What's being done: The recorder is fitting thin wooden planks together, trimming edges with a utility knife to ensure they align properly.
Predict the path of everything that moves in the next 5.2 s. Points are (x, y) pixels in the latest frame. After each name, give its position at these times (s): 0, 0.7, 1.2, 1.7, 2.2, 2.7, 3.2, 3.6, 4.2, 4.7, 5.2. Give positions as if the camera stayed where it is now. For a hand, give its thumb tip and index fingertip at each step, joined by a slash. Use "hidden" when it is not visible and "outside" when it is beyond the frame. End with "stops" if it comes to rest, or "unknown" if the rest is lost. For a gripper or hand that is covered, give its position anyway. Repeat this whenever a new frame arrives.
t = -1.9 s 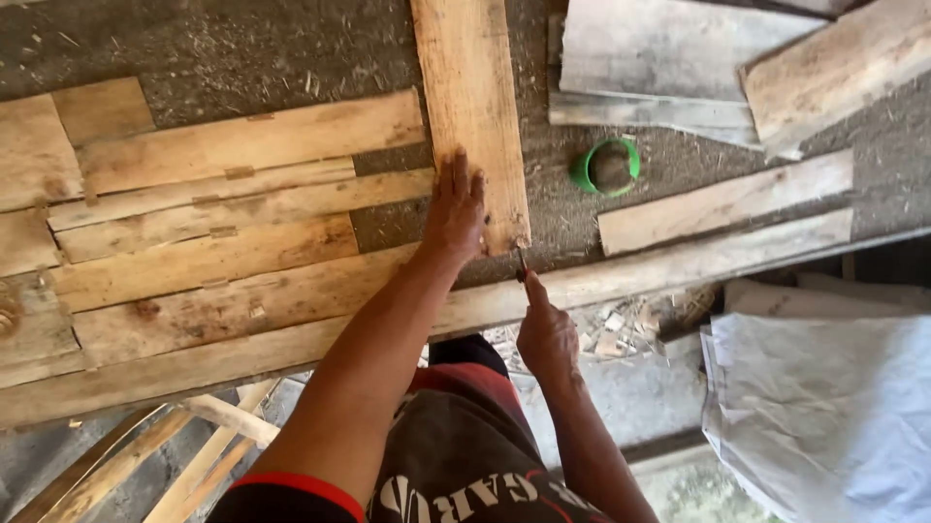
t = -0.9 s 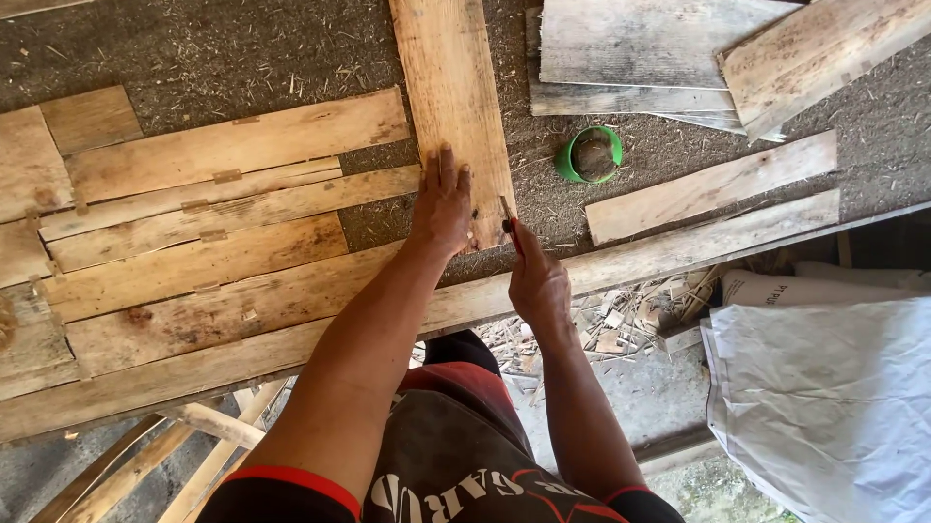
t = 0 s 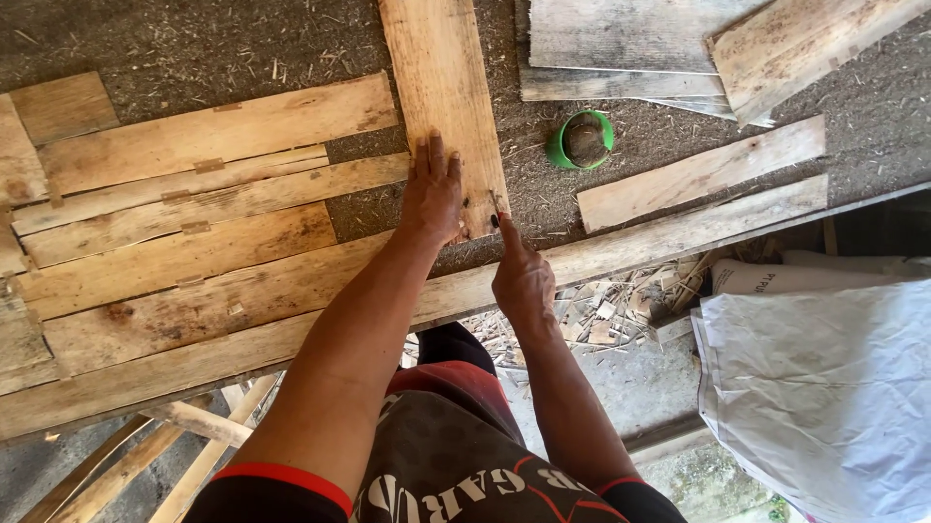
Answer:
wide tan wooden plank with knot: (442, 102) (442, 106) (446, 90) (445, 72) (453, 68) (445, 100) (421, 116) (435, 118) (369, 138) (451, 145) (443, 174)
red utility knife: (502, 222) (510, 271) (617, 165) (612, 199) stops
long narrow wood strip: hidden hidden hidden hidden hidden hidden (473, 117) (495, 111) (507, 104) (517, 128) (488, 169)
left hand: (440, 214)/(453, 146) (443, 214)/(451, 149) (461, 216)/(454, 147) (457, 220)/(435, 183) (454, 212)/(420, 187) (440, 184)/(410, 168) (431, 206)/(421, 199) (431, 213)/(412, 206) (329, 246)/(323, 229) (424, 251)/(416, 230) (439, 203)/(427, 195)
right hand: (515, 260)/(510, 216) (520, 294)/(516, 258) (592, 220)/(624, 164) (512, 186)/(520, 165) (504, 152)/(512, 162) (507, 219)/(512, 187) (494, 239)/(481, 224) (499, 229)/(501, 225) (549, 258)/(544, 247) (517, 161)/(501, 178) (498, 174)/(503, 168)

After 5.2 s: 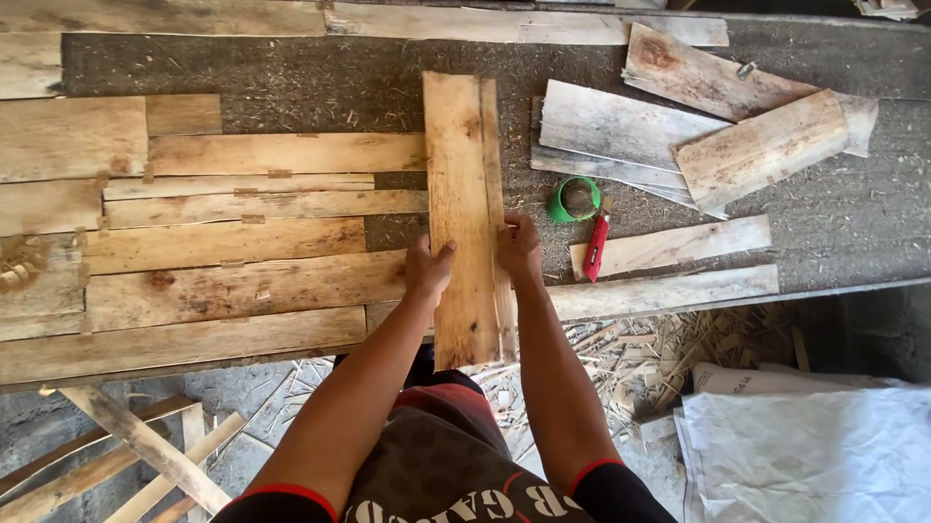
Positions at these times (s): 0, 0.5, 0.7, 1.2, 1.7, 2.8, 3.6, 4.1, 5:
wide tan wooden plank with knot: (460, 218) (458, 211) (459, 213) (458, 214) (457, 213) (460, 214) (459, 210) (461, 212) (470, 201)
red utility knife: (595, 247) (598, 229) (603, 223) (619, 202) (486, 163) (507, 220) (564, 246) (686, 225) (559, 238)
long narrow wood strip: (496, 218) (494, 207) (494, 207) (494, 207) (494, 207) (494, 207) (506, 199) (642, 158) (647, 187)
left hand: (454, 239)/(443, 236) (451, 251)/(428, 229) (450, 252)/(430, 228) (475, 256)/(464, 219) (468, 271)/(469, 222) (467, 270)/(470, 218) (472, 275)/(473, 218) (443, 227)/(429, 210) (449, 210)/(446, 204)
right hand: (504, 223)/(508, 221) (580, 247)/(610, 240) (589, 242)/(611, 242) (611, 214)/(610, 212) (497, 183)/(494, 156) (514, 242)/(505, 219) (536, 274)/(546, 277) (648, 240)/(656, 244) (558, 265)/(547, 259)

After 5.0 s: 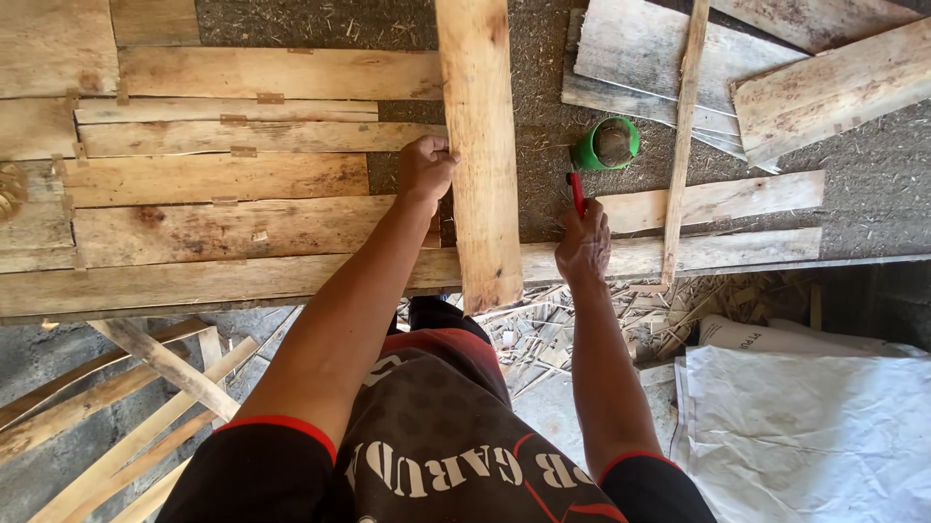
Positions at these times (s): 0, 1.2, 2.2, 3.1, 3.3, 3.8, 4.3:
wide tan wooden plank with knot: (482, 148) (319, 124) (353, 144) (288, 79) (263, 50) (233, 13) (241, 4)
left hand: (457, 157)/(454, 149) (343, 158)/(336, 165) (172, 172)/(169, 175) (119, 119)/(119, 119) (102, 89)/(96, 84) (99, 52)/(99, 51) (121, 48)/(118, 42)
right hand: (573, 227)/(561, 219) (581, 226)/(576, 217) (536, 159)/(533, 151) (481, 99)/(477, 92) (463, 80)/(462, 69) (433, 44)/(432, 35) (432, 28)/(433, 18)

